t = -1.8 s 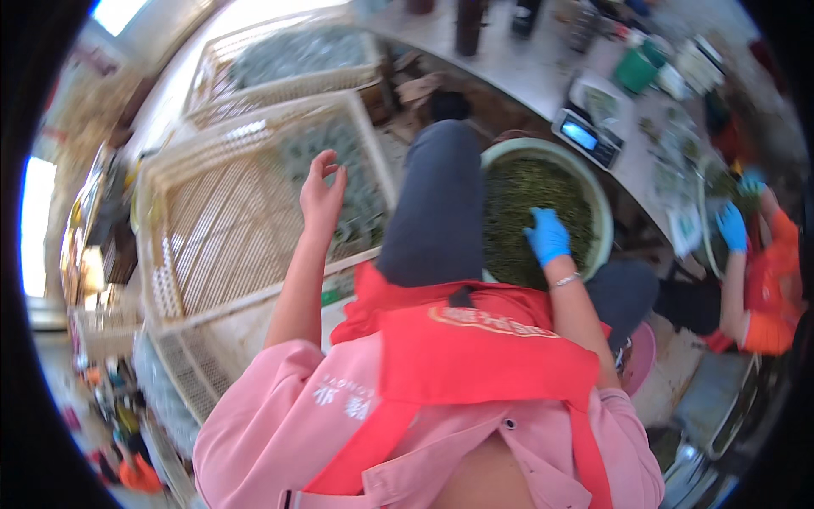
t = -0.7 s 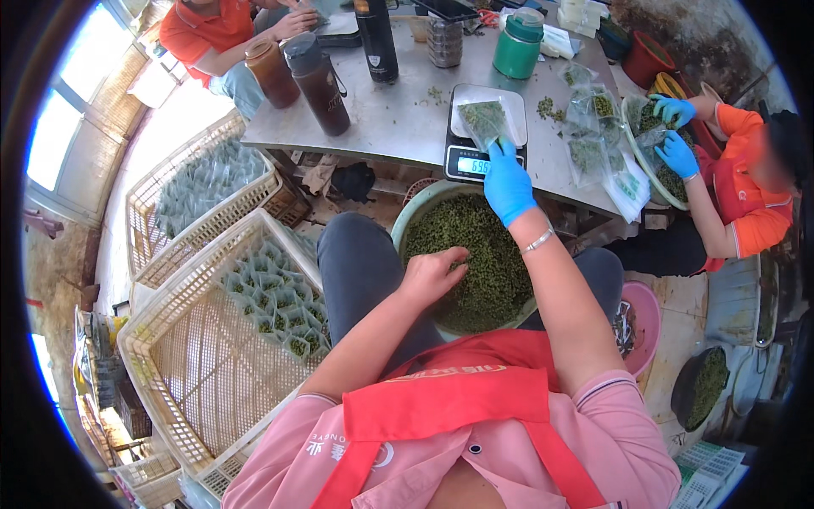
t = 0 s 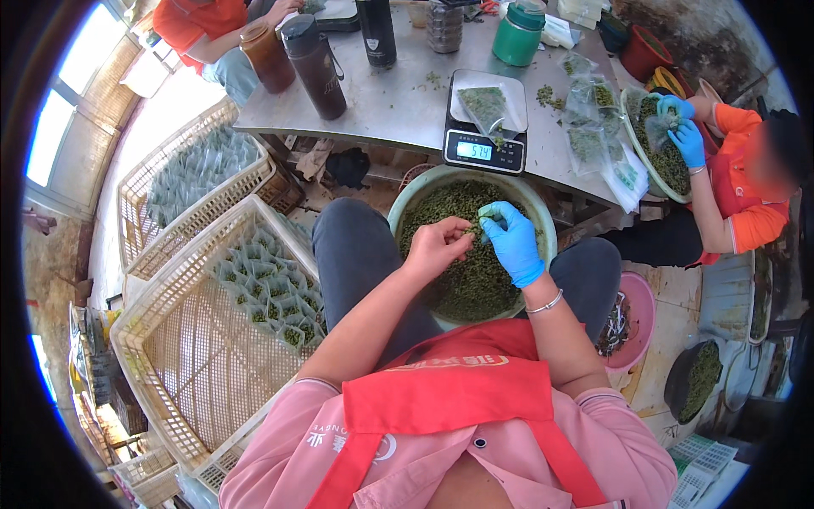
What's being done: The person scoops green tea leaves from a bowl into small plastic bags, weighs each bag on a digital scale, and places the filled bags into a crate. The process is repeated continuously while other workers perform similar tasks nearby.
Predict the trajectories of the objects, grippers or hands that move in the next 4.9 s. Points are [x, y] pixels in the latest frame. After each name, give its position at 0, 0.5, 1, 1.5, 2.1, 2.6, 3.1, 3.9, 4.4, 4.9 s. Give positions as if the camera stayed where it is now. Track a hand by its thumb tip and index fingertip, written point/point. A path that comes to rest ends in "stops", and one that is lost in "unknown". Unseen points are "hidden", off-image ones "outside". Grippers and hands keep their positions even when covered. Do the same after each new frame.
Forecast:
pinch of green tea leaves: [478, 227] [498, 146] [502, 162] [480, 240] [467, 234] [497, 133] [494, 135] hidden hidden hidden
left hand: [470, 238]/[468, 229] [472, 251]/[474, 233] [468, 241]/[467, 217] [471, 246]/[473, 246] [457, 226]/[458, 227] [457, 229]/[459, 230] [465, 246]/[462, 240] [488, 150]/[477, 148] [461, 191]/[461, 195] [433, 191]/[436, 193]
right hand: [483, 223]/[482, 214] [496, 182]/[496, 150] [496, 191]/[494, 183] [484, 225]/[481, 218] [488, 229]/[484, 221] [504, 152]/[504, 133] [500, 189]/[497, 173] [489, 159]/[488, 133] [496, 163]/[499, 132] [493, 188]/[494, 188]

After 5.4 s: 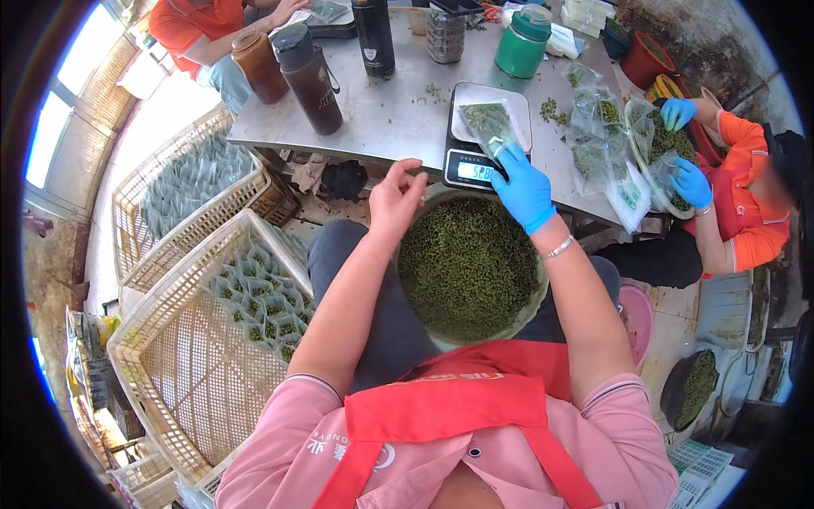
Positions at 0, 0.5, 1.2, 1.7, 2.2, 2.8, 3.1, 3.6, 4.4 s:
small clear plastic bag of tea leaves: [488, 125] [430, 162] [411, 159] [412, 160] [277, 213] [270, 344] [267, 350] [267, 350] hidden
small clear plastic bag of tea leaves: [589, 163] [589, 163] [589, 163] [588, 164] [534, 103] [495, 125] stops
left hand: [423, 176]/[416, 166] [426, 182]/[414, 158] [421, 172]/[402, 157] [424, 170]/[398, 154] [256, 223]/[265, 205] [289, 352]/[261, 349] [248, 360]/[234, 349] [261, 352]/[260, 353] [330, 271]/[330, 260]
right hand: [498, 169]/[496, 148] [436, 179]/[431, 169] [460, 173]/[455, 151] [590, 200]/[596, 184] [546, 124]/[538, 108] [474, 248]/[470, 231] [468, 267]/[466, 247] [482, 262]/[477, 255] [498, 181]/[500, 173]

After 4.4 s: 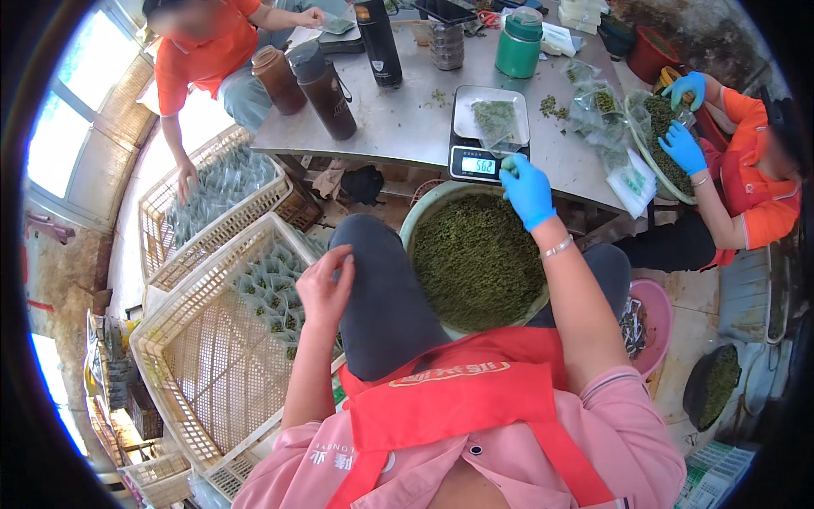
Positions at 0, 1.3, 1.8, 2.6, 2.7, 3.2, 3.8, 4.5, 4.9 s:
left hand: [345, 261]/[345, 250] [492, 242]/[515, 212] [421, 188]/[416, 177] [426, 194]/[424, 182] [429, 192]/[427, 179] [434, 196]/[432, 185] stops
right hand: [501, 174]/[502, 167] [511, 234]/[509, 233] [493, 176]/[497, 145] [498, 189]/[500, 188] [505, 196]/[505, 196] [503, 178]/[497, 158] [505, 186]/[505, 163] [506, 185]/[508, 162] [514, 186]/[513, 171]

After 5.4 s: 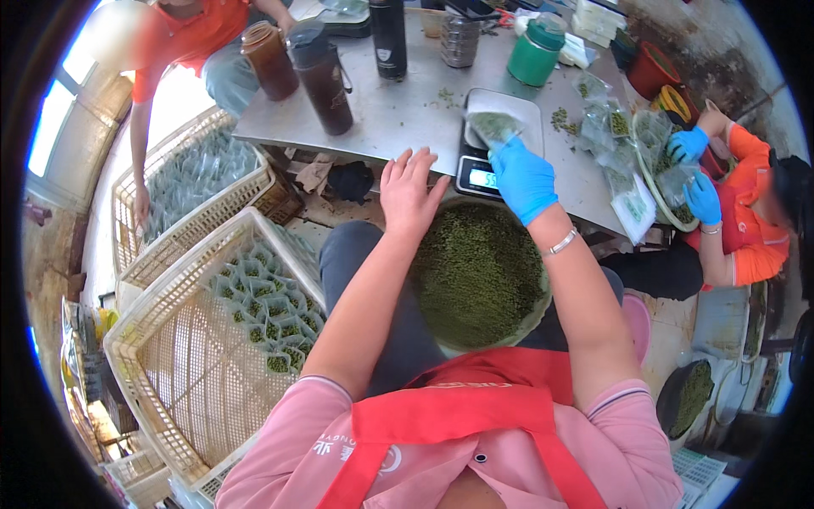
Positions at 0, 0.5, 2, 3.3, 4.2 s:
small clear plastic bag of tea leaves: [493, 129] [455, 170] [224, 259] [265, 370] hidden
left hand: [441, 175]/[433, 155] [443, 190]/[436, 157] [232, 256]/[224, 243] [303, 301]/[297, 288] [463, 281]/[463, 266]
right hand: [491, 159]/[491, 147] [455, 194]/[446, 180] [560, 184]/[561, 162] [482, 270]/[483, 265] [516, 183]/[515, 152]

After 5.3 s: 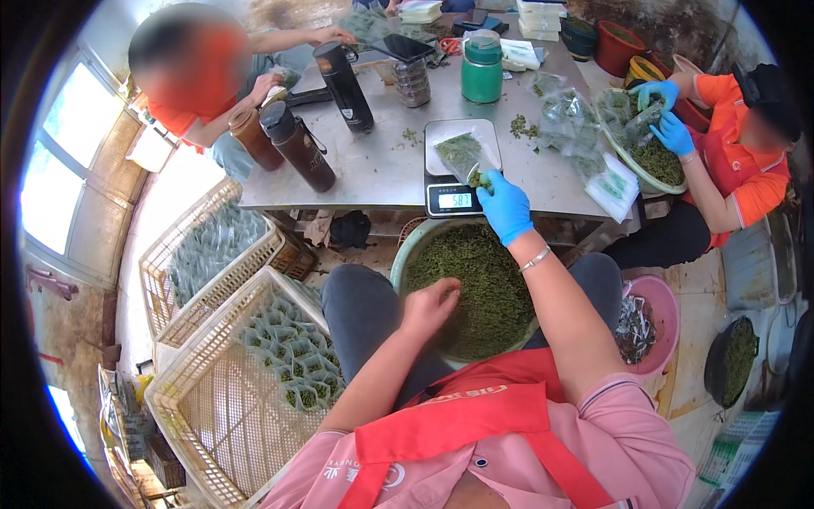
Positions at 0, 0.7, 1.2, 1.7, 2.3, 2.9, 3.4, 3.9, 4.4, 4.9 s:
small clear plastic bag of tea leaves: [459, 155] [459, 155] [459, 155] [459, 155] [459, 155] [459, 155] [459, 155] [460, 158] [402, 204] [422, 203]
pinch of green tea leaves: [480, 181] [484, 177] [463, 272] [473, 277] [479, 180] hidden hidden hidden hidden hidden
left hand: [453, 295]/[455, 285] [457, 290]/[458, 281] [455, 283]/[454, 266] [457, 292]/[455, 290] [468, 298]/[465, 291] [465, 296]/[463, 289] [465, 294]/[463, 285] [395, 217]/[393, 206] [412, 226]/[396, 203] [416, 223]/[405, 197]
right hand: [480, 189]/[484, 178] [483, 182]/[490, 175] [470, 275]/[468, 268] [472, 282]/[470, 268] [479, 193]/[485, 179] [481, 194]/[478, 183] [487, 239]/[476, 236] [480, 197]/[476, 177] [413, 215]/[411, 210] [418, 224]/[412, 215]

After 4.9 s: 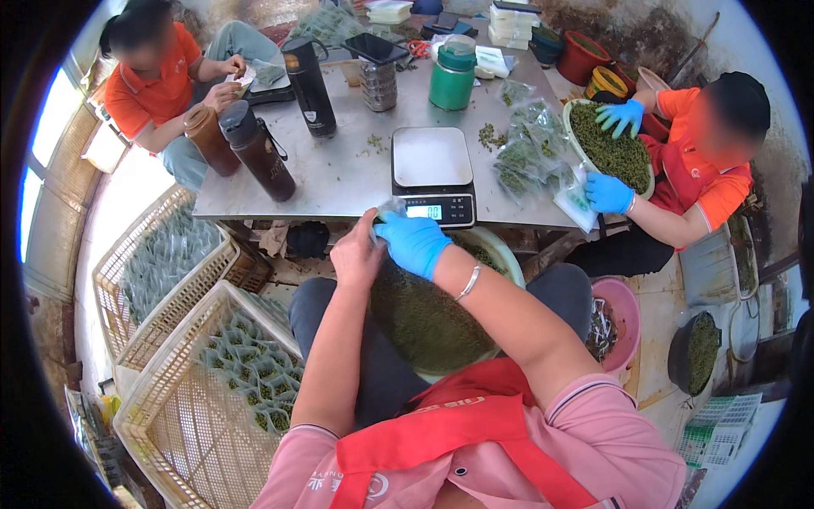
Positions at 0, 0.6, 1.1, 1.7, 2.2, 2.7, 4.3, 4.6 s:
small clear plastic bag of tea leaves: [388, 216] [371, 223] [246, 303] [233, 434] [274, 441] [280, 429] hidden hidden
small clear plastic bag of tea leaves: hidden [536, 123] [438, 170] stops
left hand: [381, 237]/[370, 209] [384, 240]/[353, 219] [246, 316]/[241, 302] [246, 435]/[247, 443] [278, 454]/[262, 446] [267, 443]/[256, 434] [449, 253]/[451, 242] [438, 229]/[446, 209]
right hand: [385, 239]/[378, 228] [546, 132]/[544, 122] [477, 188]/[477, 166] [443, 255]/[433, 241] [441, 286]/[436, 266] [451, 285]/[449, 284] [462, 206]/[465, 199] [464, 202]/[467, 198]

